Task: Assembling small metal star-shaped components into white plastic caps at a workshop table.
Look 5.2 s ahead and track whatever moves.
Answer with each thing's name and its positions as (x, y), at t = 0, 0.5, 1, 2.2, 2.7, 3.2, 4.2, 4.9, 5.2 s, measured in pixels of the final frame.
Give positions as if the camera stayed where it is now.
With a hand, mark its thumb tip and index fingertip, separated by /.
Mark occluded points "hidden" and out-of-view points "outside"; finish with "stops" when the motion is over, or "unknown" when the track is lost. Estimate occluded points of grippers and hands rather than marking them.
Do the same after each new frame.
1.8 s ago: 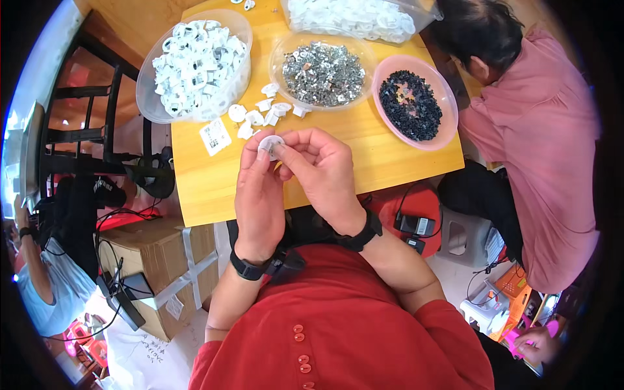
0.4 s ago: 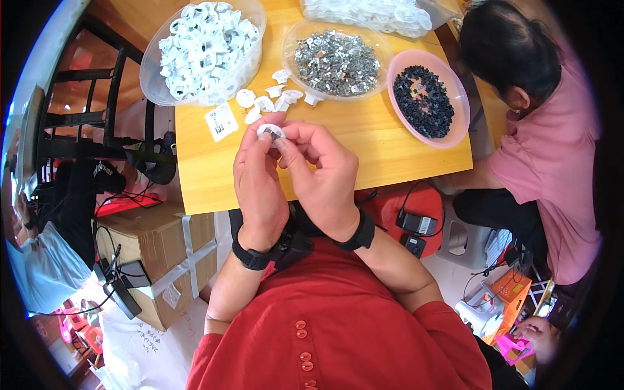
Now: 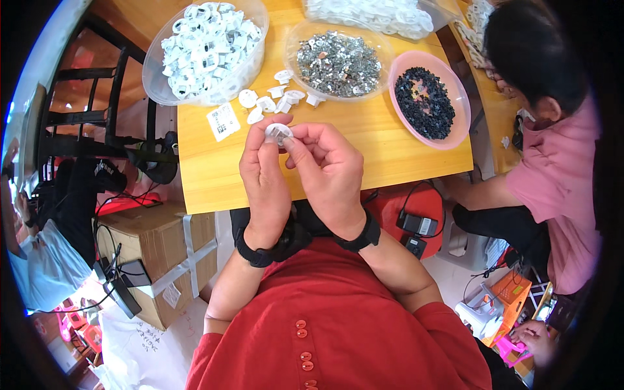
white round plastic cap: (279, 135) (280, 132) (280, 131) (296, 147) (321, 144) (369, 129) (300, 153) (284, 154) (283, 152)
small black star-shaped piece: hidden hidden hidden hidden hidden (415, 84) (304, 134) (285, 137) (282, 135)
left hand: (268, 136)/(282, 117) (271, 132)/(285, 113) (275, 134)/(284, 111) (297, 147)/(303, 129) (308, 134)/(326, 126) (377, 109)/(387, 112) (298, 138)/(302, 134) (278, 139)/(285, 136) (276, 140)/(284, 137)
right hand: (291, 140)/(292, 133) (294, 139)/(294, 130) (294, 138)/(296, 129) (428, 86)/(431, 83) (420, 85)/(424, 84) (421, 90)/(416, 88) (374, 112)/(373, 104) (423, 97)/(423, 87) (432, 83)/(432, 79)

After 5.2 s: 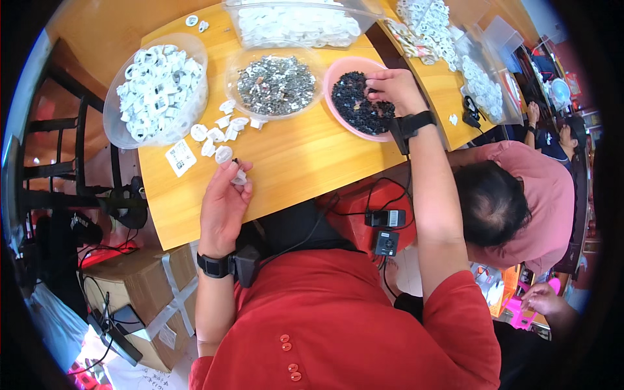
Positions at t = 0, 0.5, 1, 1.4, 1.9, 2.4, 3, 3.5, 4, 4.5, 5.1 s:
white round plastic cap: (239, 176) (239, 175) (241, 177) (241, 181) (236, 190) (233, 184) (244, 186) (243, 168) (249, 165) (243, 166) (240, 166)
small black star-shaped piece: (235, 161) (233, 158) (235, 158) (238, 160) (242, 169) (253, 173) (251, 168) (250, 164) (248, 164) (244, 169) hidden
handful of black star-shaped pieces: (372, 92) (272, 154) (258, 157) (260, 145) stops
left hand: (230, 166)/(237, 162) (231, 163)/(234, 156) (233, 161)/(236, 159) (233, 165)/(236, 159) (235, 175)/(241, 173) (242, 171)/(246, 171) (238, 166)/(245, 167) (224, 166)/(243, 150) (238, 172)/(245, 150) (241, 177)/(239, 154) (238, 179)/(234, 157)
right hand: (368, 83)/(368, 80) (266, 148)/(263, 141) (261, 145)/(256, 144) (274, 141)/(270, 139) (254, 164)/(251, 159) (259, 166)/(258, 163) (260, 169)/(259, 163) (262, 166)/(263, 160) (258, 167)/(263, 162) (254, 173)/(259, 166) (252, 171)/(256, 163)

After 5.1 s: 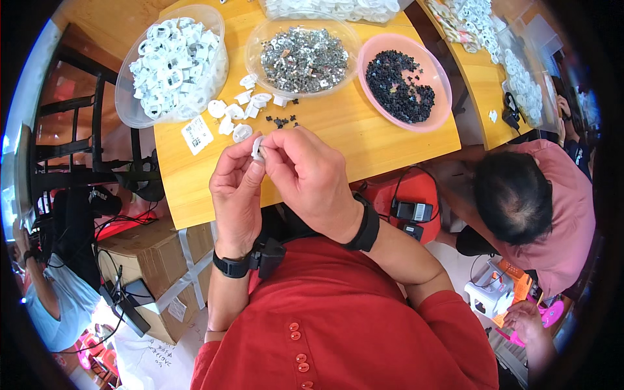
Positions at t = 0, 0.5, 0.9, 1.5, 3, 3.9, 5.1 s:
white round plastic cap: (258, 148) (236, 126) hidden hidden hidden hidden hidden
small silver metal contact clip: hidden hidden hidden hidden (299, 57) (296, 64) (289, 115)
left hand: (256, 163)/(253, 137) (222, 137)/(227, 108) (118, 51)/(137, 46) (245, 145)/(245, 135) (293, 58)/(295, 56) (285, 65)/(294, 54) (280, 121)/(283, 117)
right hand: (270, 156)/(275, 147) (329, 119)/(322, 115) (372, 104)/(371, 104) (315, 57)/(316, 58) (304, 59)/(299, 53) (303, 63)/(310, 62) (301, 113)/(305, 115)

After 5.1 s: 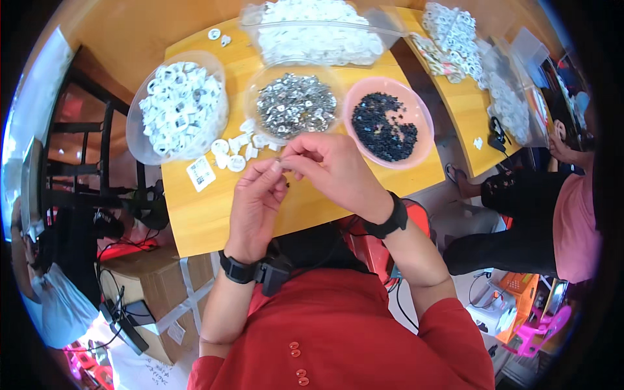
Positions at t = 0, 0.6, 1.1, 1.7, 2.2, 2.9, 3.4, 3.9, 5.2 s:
white round plastic cap: (236, 163) (233, 164) (252, 192) (250, 200) (251, 199) (255, 203) (258, 202) (255, 198) (252, 195)
small silver metal contact clip: (279, 161) (297, 186) (271, 180) (260, 183) (258, 187) (260, 203) (262, 206) (257, 197) (257, 196)
left hand: (271, 166)/(274, 162) (234, 169)/(229, 156) (248, 190)/(247, 182) (254, 206)/(248, 180) (259, 210)/(248, 181) (262, 217)/(248, 191) (265, 215)/(252, 190) (248, 201)/(252, 181) (258, 208)/(247, 185)
right hand: (288, 160)/(292, 162) (308, 189)/(310, 188) (282, 182)/(284, 182) (269, 187)/(269, 191) (267, 192)/(269, 192) (274, 205)/(271, 199) (273, 208)/(272, 198) (259, 198)/(260, 192) (270, 199)/(268, 191)

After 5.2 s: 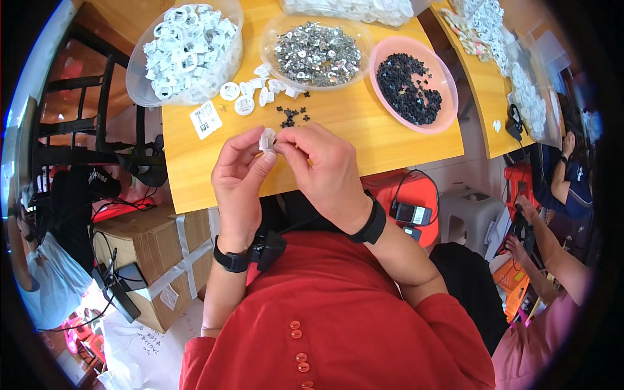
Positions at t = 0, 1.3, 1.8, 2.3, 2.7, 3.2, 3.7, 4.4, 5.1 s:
white round plastic cap: (267, 140) (253, 163) (260, 155) (260, 149) (255, 141) (255, 143) (259, 146) (255, 144) (244, 147)
small silver metal contact clip: (272, 143) (259, 144) (250, 139) (255, 132) (263, 143) (257, 145) (259, 147) (254, 145) (245, 148)
left hand: (271, 157)/(261, 131) (254, 155)/(254, 149) (244, 147)/(249, 136) (242, 146)/(250, 133) (243, 149)/(247, 122) (246, 155)/(250, 126) (246, 156)/(252, 131) (237, 151)/(253, 127) (235, 148)/(247, 134)
right hand: (286, 148)/(286, 138) (279, 141)/(282, 130) (264, 150)/(268, 145) (269, 140)/(274, 134) (275, 151)/(277, 144) (274, 158)/(269, 149) (264, 144)/(272, 137) (255, 147)/(259, 137) (254, 144)/(256, 144)

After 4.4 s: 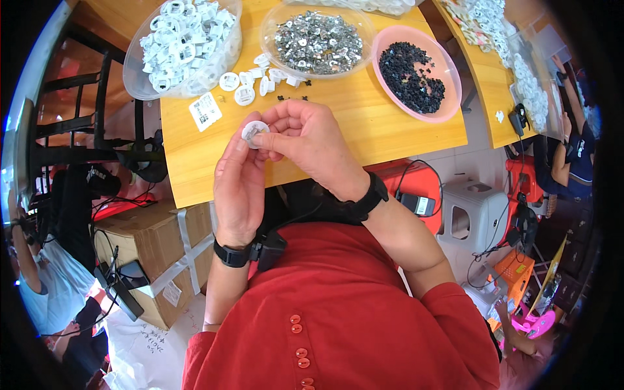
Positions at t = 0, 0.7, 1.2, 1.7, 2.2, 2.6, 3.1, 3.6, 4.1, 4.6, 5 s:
white round plastic cap: (255, 134) (245, 137) (242, 135) (246, 131) (271, 137) (264, 116) (275, 120) (302, 111) (306, 119) (262, 148) (273, 147)
small silver metal contact clip: (254, 135) (246, 138) (243, 134) (249, 131) hidden hidden hidden hidden hidden hidden (275, 148)
left hand: (237, 141)/(253, 116) (235, 138)/(247, 124) (232, 134)/(245, 116) (237, 134)/(249, 114) (258, 143)/(269, 123) (256, 121)/(266, 102) (276, 122)/(283, 106) (295, 107)/(307, 96) (295, 117)/(306, 103) (256, 151)/(266, 138) (264, 153)/(274, 132)
right hand: (256, 136)/(260, 126) (255, 134)/(256, 133) (254, 134)/(254, 131) (262, 132)/(261, 126) (284, 134)/(281, 127) (277, 118)/(276, 113) (286, 119)/(286, 115) (316, 112)/(313, 109) (318, 120)/(316, 118) (274, 156)/(272, 146) (285, 146)/(280, 139)

